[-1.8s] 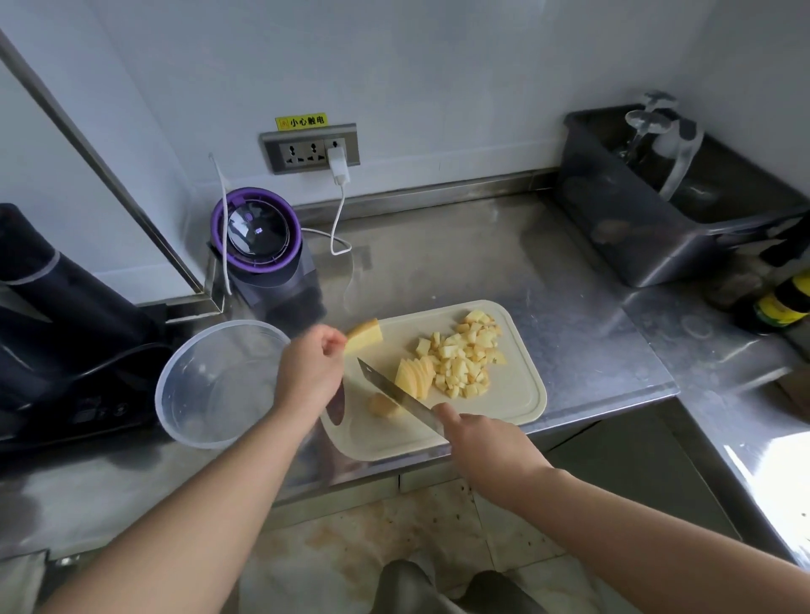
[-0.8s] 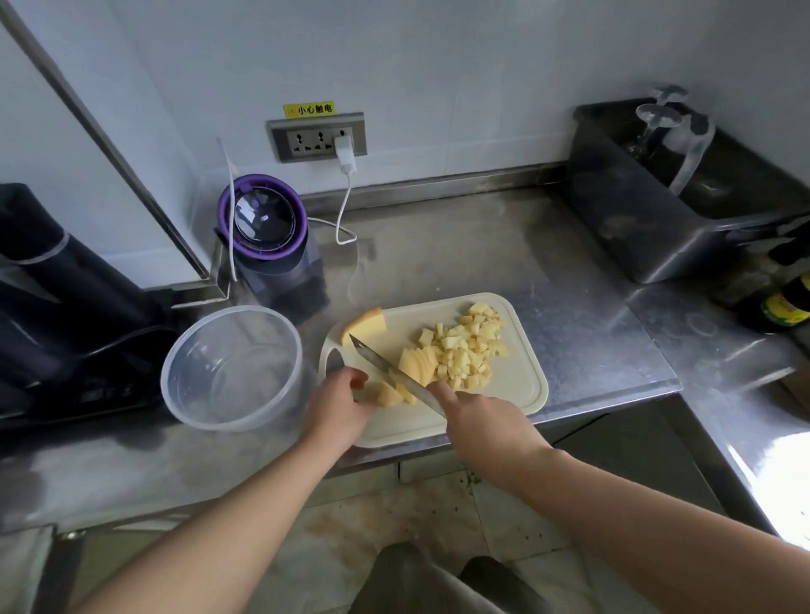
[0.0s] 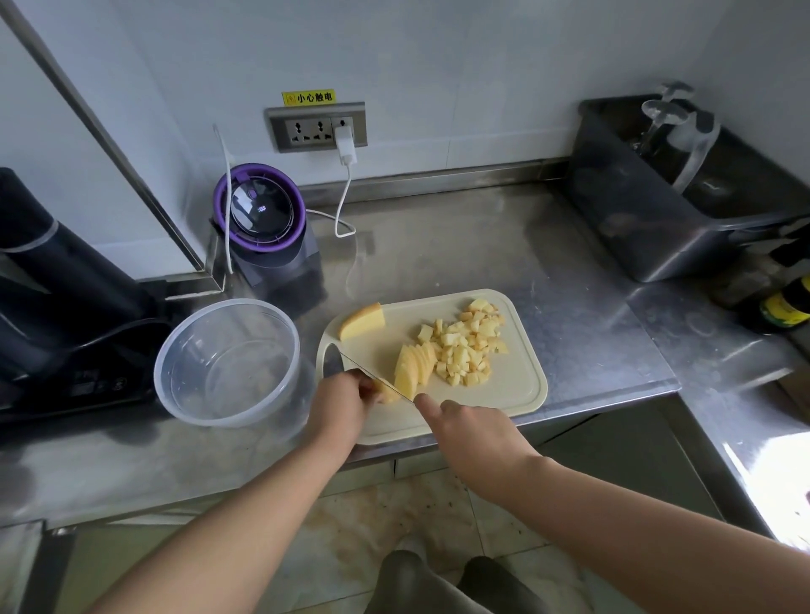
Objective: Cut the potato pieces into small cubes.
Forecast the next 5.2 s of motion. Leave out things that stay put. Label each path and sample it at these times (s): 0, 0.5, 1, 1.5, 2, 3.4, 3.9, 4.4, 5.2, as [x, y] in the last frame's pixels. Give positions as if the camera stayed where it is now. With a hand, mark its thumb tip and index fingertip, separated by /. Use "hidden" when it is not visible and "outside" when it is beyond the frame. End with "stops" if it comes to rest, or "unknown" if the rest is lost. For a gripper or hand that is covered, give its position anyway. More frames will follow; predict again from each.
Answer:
steel cleaver knife: [386, 384] [400, 394] [404, 397] [428, 402] [412, 379] [382, 399] [391, 405] [402, 396] [403, 392]
left hand: [376, 388]/[374, 386] [375, 386]/[370, 382] [336, 338]/[349, 332] [428, 342]/[416, 368] [354, 362]/[358, 351] [377, 394]/[375, 393] [373, 398]/[369, 397] [343, 338]/[358, 333] [345, 340]/[352, 324]
right hand: [457, 427]/[420, 394] [460, 437]/[428, 406] [472, 436]/[437, 406] [468, 421]/[444, 395] [463, 414]/[439, 379] [454, 448]/[413, 408] [462, 457]/[427, 426] [468, 438]/[439, 414] [471, 434]/[439, 406]

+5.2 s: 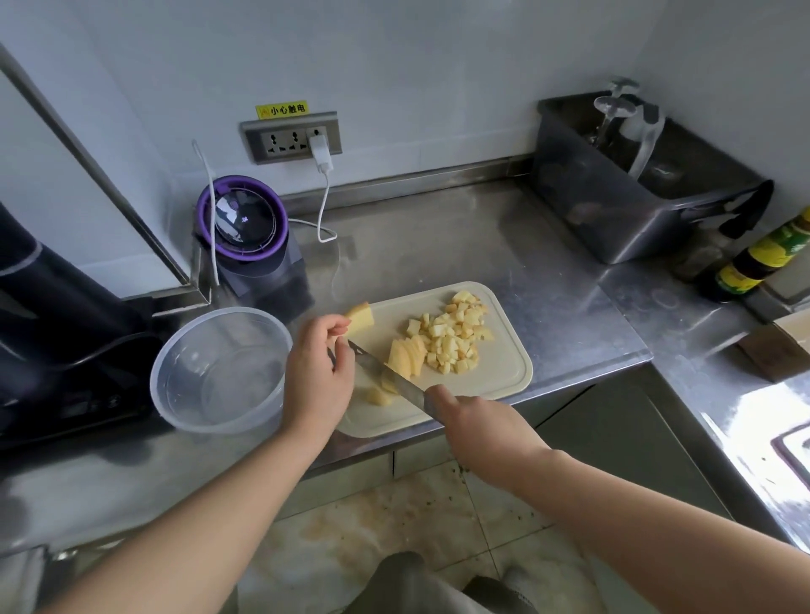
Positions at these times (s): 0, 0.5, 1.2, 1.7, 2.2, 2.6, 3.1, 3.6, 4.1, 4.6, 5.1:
steel cleaver knife: [397, 382] [385, 392] [385, 393] [395, 401] [409, 387] [406, 394] [414, 390] [445, 335] [449, 335] [460, 330] [454, 334]
stack of potato slices: [405, 357] [405, 357] [405, 357] [405, 357] [405, 357] [405, 357] [405, 357] [405, 357] [402, 365] [405, 369] [394, 377]
left hand: [339, 337]/[344, 321] [372, 397]/[364, 391] [368, 389]/[365, 390] [366, 387]/[363, 385] [374, 388]/[371, 378] [391, 344]/[393, 367] [404, 347]/[403, 373] [375, 366]/[374, 358] [385, 370]/[388, 366] [392, 386]/[431, 322] [392, 384]/[412, 340]
right hand: [466, 416]/[433, 393] [458, 424]/[422, 396] [457, 428]/[416, 399] [466, 440]/[430, 411] [445, 406]/[433, 390] [464, 409]/[422, 384] [465, 404]/[431, 382] [485, 358]/[470, 346] [490, 359]/[473, 343] [498, 357]/[483, 339] [492, 360]/[478, 344]

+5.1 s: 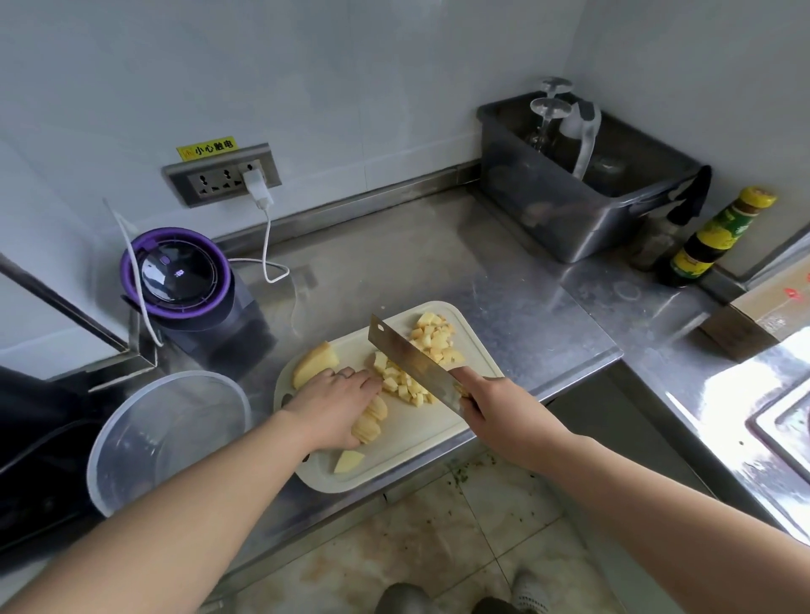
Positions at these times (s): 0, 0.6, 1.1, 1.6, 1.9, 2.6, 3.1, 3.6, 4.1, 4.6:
steel cleaver knife: [420, 367] [400, 378] [413, 392] [414, 407] [413, 412] [404, 424] [401, 419] [398, 419] [398, 418] [407, 421]
small potato chunk: [348, 461] [348, 461] [358, 439] [370, 439] [376, 431] [387, 432] [386, 427] [387, 426] [384, 424] [381, 422]
stack of potato slices: [367, 417] [326, 398] [319, 394] stops
left hand: [364, 427]/[380, 375] [353, 417]/[344, 384] [368, 435]/[367, 418] [372, 428]/[369, 416] [385, 415]/[370, 410] [378, 413]/[383, 421] [379, 412]/[380, 413] stops
right hand: [462, 390]/[446, 374] [442, 398]/[426, 383] [459, 413]/[443, 402] [462, 429]/[445, 416] [461, 437]/[441, 417] [468, 459]/[433, 430] [476, 452]/[432, 416] [475, 452]/[433, 419] [476, 444]/[434, 421] [479, 447]/[440, 429]

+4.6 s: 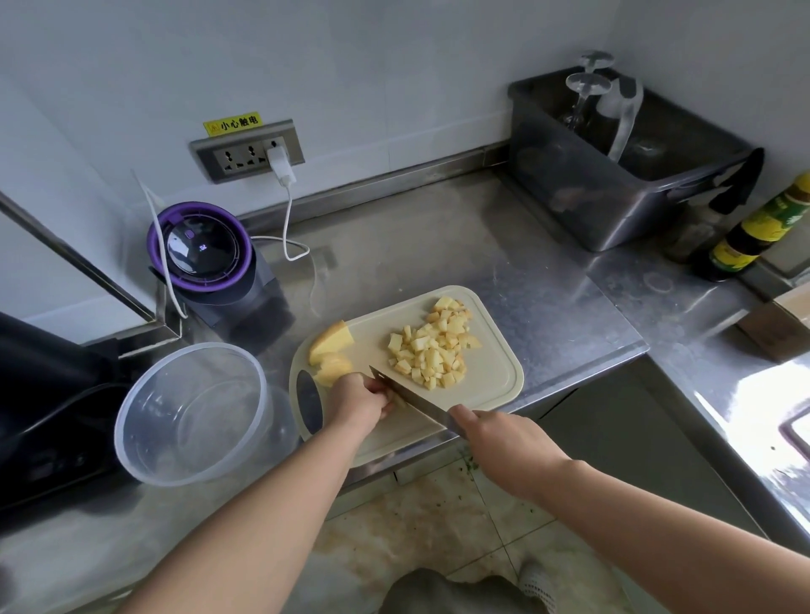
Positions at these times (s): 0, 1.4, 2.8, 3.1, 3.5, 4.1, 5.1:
steel cleaver knife: [419, 403] [473, 386] [439, 412] [448, 392] [426, 400] [425, 410] [420, 415]
left hand: [386, 393]/[389, 390] [405, 389]/[394, 385] [389, 411]/[388, 393] [384, 411]/[384, 395] [391, 399]/[385, 392] [390, 398]/[382, 392] [381, 398]/[377, 394]
right hand: [491, 433]/[451, 413] [532, 413]/[508, 393] [508, 438]/[488, 433] [519, 425]/[495, 415] [496, 430]/[469, 417] [499, 441]/[470, 428] [500, 447]/[462, 429]

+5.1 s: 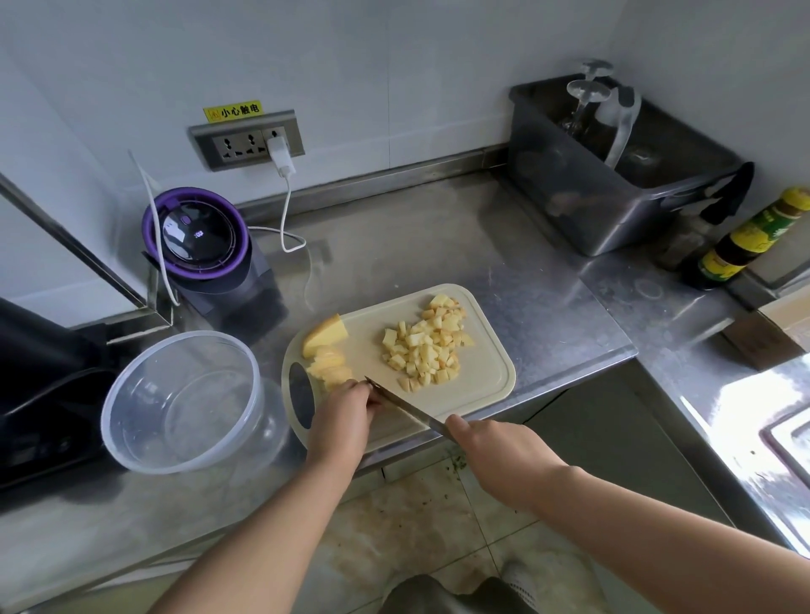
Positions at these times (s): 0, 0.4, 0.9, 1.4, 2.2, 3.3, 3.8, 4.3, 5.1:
steel cleaver knife: [413, 410] [432, 408] [426, 391] [414, 406] [415, 399] [412, 382] [409, 380] [416, 388] [410, 393]
small batch of potato slices: hidden hidden hidden hidden hidden [340, 378] [338, 377] [370, 401] [387, 401]
left hand: [374, 392]/[370, 388] [379, 395]/[378, 382] [398, 397]/[386, 393] [390, 403]/[380, 397] [390, 394]/[381, 388] [294, 460]/[319, 399] [317, 400]/[324, 373] [368, 403]/[365, 420] [380, 399]/[384, 409]
right hand: [490, 444]/[454, 426] [494, 434]/[484, 431] [487, 431]/[471, 423] [484, 445]/[453, 425] [490, 441]/[457, 419] [456, 411]/[452, 401] [457, 407]/[453, 382] [456, 410]/[453, 405] [461, 436]/[443, 412]

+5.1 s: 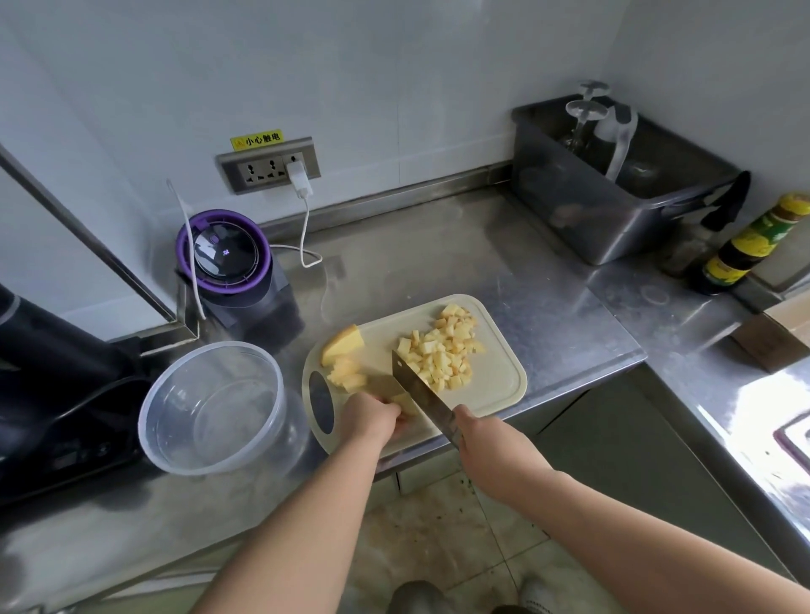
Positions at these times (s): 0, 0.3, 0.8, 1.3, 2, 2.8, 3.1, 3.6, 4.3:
steel cleaver knife: [425, 398] [418, 394] [413, 396] [409, 394] [411, 399] [412, 395] [442, 363] [446, 374] [421, 396]
left hand: [397, 405]/[400, 415] [393, 396]/[393, 399] [397, 397]/[395, 396] [393, 397]/[395, 395] [389, 399]/[391, 400] [382, 400]/[391, 397] [388, 387]/[400, 368] [399, 402]/[392, 388] [399, 404]/[385, 397]
right hand: [476, 438]/[457, 416] [476, 441]/[450, 418] [480, 441]/[452, 423] [476, 441]/[446, 420] [479, 443]/[451, 427] [472, 441]/[449, 424] [495, 409]/[484, 398] [496, 419]/[488, 410] [490, 446]/[462, 425]

